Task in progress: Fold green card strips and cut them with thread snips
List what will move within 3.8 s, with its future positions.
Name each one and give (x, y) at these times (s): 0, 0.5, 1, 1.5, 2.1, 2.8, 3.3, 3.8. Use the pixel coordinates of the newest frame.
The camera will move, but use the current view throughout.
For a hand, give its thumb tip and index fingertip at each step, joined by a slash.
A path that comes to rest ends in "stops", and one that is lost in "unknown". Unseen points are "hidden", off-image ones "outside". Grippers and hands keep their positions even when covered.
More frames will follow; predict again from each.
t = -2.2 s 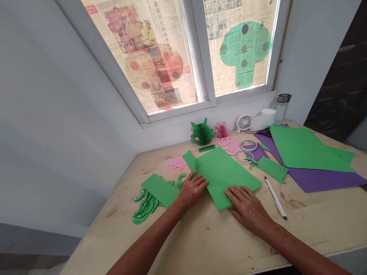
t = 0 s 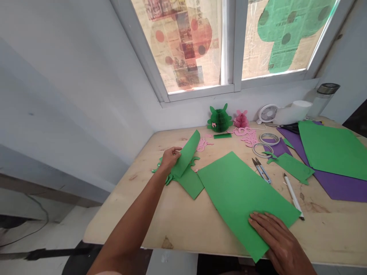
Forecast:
large green card sheet: (245, 200) (245, 199) (238, 201) (222, 195) stops
narrow tapered green card strip: (187, 154) (170, 163) (167, 176) (160, 173) (158, 168) (156, 167) (158, 172) (161, 166)
left hand: (182, 151)/(180, 150) (172, 172)/(167, 166) (180, 180)/(173, 176) (185, 179)/(177, 175) (188, 181)/(183, 174) (188, 182)/(182, 174) (189, 165)/(189, 159) (175, 159)/(172, 155)
right hand: (276, 244)/(249, 223) (274, 242)/(250, 222) (264, 253)/(245, 231) (200, 179)/(192, 173) (195, 179)/(189, 175) stops

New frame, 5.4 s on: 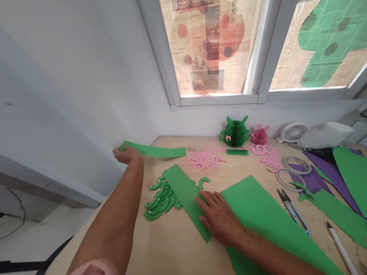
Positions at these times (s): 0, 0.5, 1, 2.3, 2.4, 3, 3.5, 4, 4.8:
large green card sheet: (267, 225) (267, 225) (267, 225) (267, 225) (267, 225) (267, 225) (261, 240) (262, 244) (277, 259)
narrow tapered green card strip: (154, 151) (178, 139) stops
left hand: (137, 141)/(131, 143) (176, 157)/(176, 152) (177, 148)/(176, 144) (183, 150)/(182, 143) (186, 155)/(185, 148) (196, 223)/(202, 200) outside/(263, 274) outside (227, 259)/(241, 258)
right hand: (201, 216)/(194, 200) (200, 222)/(194, 204) (197, 226)/(192, 205) (197, 222)/(193, 203) (199, 223)/(194, 205) outside/(256, 268) outside outside outside

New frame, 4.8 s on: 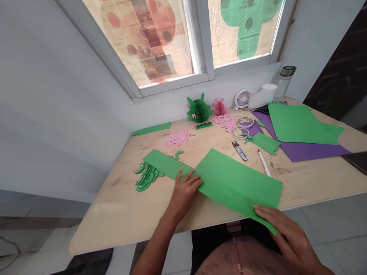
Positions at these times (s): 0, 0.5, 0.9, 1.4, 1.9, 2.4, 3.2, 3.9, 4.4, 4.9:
large green card sheet: (236, 183) (236, 191) (239, 190) (238, 188) (240, 191) (241, 191) (241, 191) (243, 192) (246, 188) (246, 187)
left hand: (194, 187)/(204, 184) (189, 192)/(196, 183) (217, 214)/(223, 197) (219, 213)/(223, 191) (219, 208)/(223, 186) (219, 203)/(222, 184) (219, 202)/(222, 182) (220, 201)/(222, 183) (221, 201)/(222, 182) (217, 203)/(217, 182)
right hand: (273, 228)/(257, 213) (274, 214)/(266, 208) (276, 197)/(271, 196) (258, 201)/(251, 183) (233, 199)/(225, 187) (235, 204)/(227, 191) (235, 203)/(227, 191) (230, 196)/(223, 183) (218, 179)/(209, 170) (218, 178)/(209, 169)

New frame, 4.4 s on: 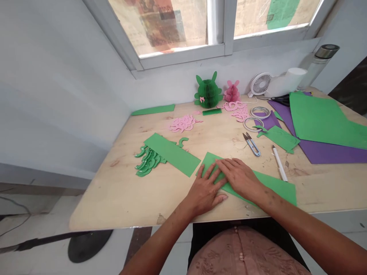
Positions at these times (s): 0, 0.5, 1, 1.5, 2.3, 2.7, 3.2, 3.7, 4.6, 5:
left hand: (227, 197)/(229, 177) (223, 198)/(224, 177) (211, 197)/(204, 176) (212, 198)/(207, 177) (247, 230)/(241, 199) (212, 200)/(206, 179) (219, 198)/(219, 178) (215, 188)/(221, 173) (213, 190)/(221, 174) (212, 188)/(221, 174)
right hand: (225, 173)/(216, 163) (226, 172)/(217, 161) (226, 172)/(216, 162) (225, 172)/(216, 162) (226, 173)/(215, 163) (226, 173)/(215, 163) (223, 173)/(215, 163) (223, 172)/(214, 162) (217, 202)/(214, 187) (220, 206)/(217, 189)

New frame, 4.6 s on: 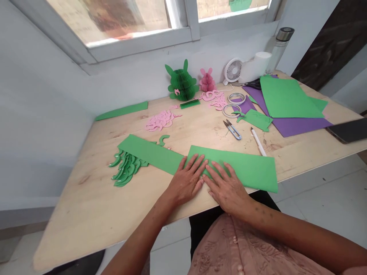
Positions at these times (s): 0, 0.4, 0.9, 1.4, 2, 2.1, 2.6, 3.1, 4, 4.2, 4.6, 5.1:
large green card sheet: (232, 168) (232, 168) (232, 168) (231, 168) (230, 169) (230, 169) (231, 176) (212, 189) (212, 190) (210, 191) (216, 191) (216, 194)
left hand: (203, 180)/(208, 164) (201, 179)/(208, 163) (201, 178)/(208, 163) (201, 178)/(208, 162) (205, 184)/(210, 167) (205, 189)/(210, 170) (206, 193)/(210, 178) (189, 214)/(195, 204) (229, 176)/(230, 161) (234, 165)/(236, 165) (243, 167)/(238, 176) (242, 169)/(240, 176)
right hand: (207, 191)/(202, 177) (211, 194)/(206, 178) (232, 200)/(226, 185) (257, 204)/(250, 191) (268, 191)/(258, 181) (267, 188)/(256, 181) (275, 192)/(262, 188) (258, 196)/(246, 189) (257, 191)/(256, 200) (258, 196)/(256, 203) (257, 176)/(255, 189) (255, 173)/(251, 184)

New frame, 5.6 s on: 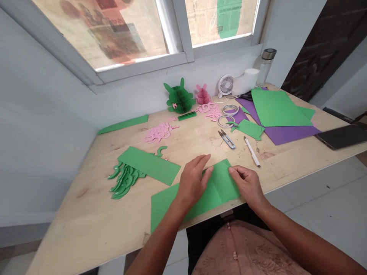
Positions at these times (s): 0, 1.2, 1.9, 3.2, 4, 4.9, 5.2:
large green card sheet: (196, 195) (183, 197) (184, 197) (186, 197) (187, 196) (188, 193) (190, 193)
left hand: (211, 168)/(213, 158) (216, 190)/(210, 172) (216, 191)/(211, 172) (216, 192)/(211, 171) (227, 212)/(226, 186) (166, 240)/(161, 212) (164, 241)/(160, 213)
right hand: (229, 169)/(229, 180) (216, 165)/(219, 175) (222, 165)/(219, 159) (233, 205)/(224, 192) (234, 204)/(225, 190) (224, 209)/(213, 195) (168, 254)/(164, 223)

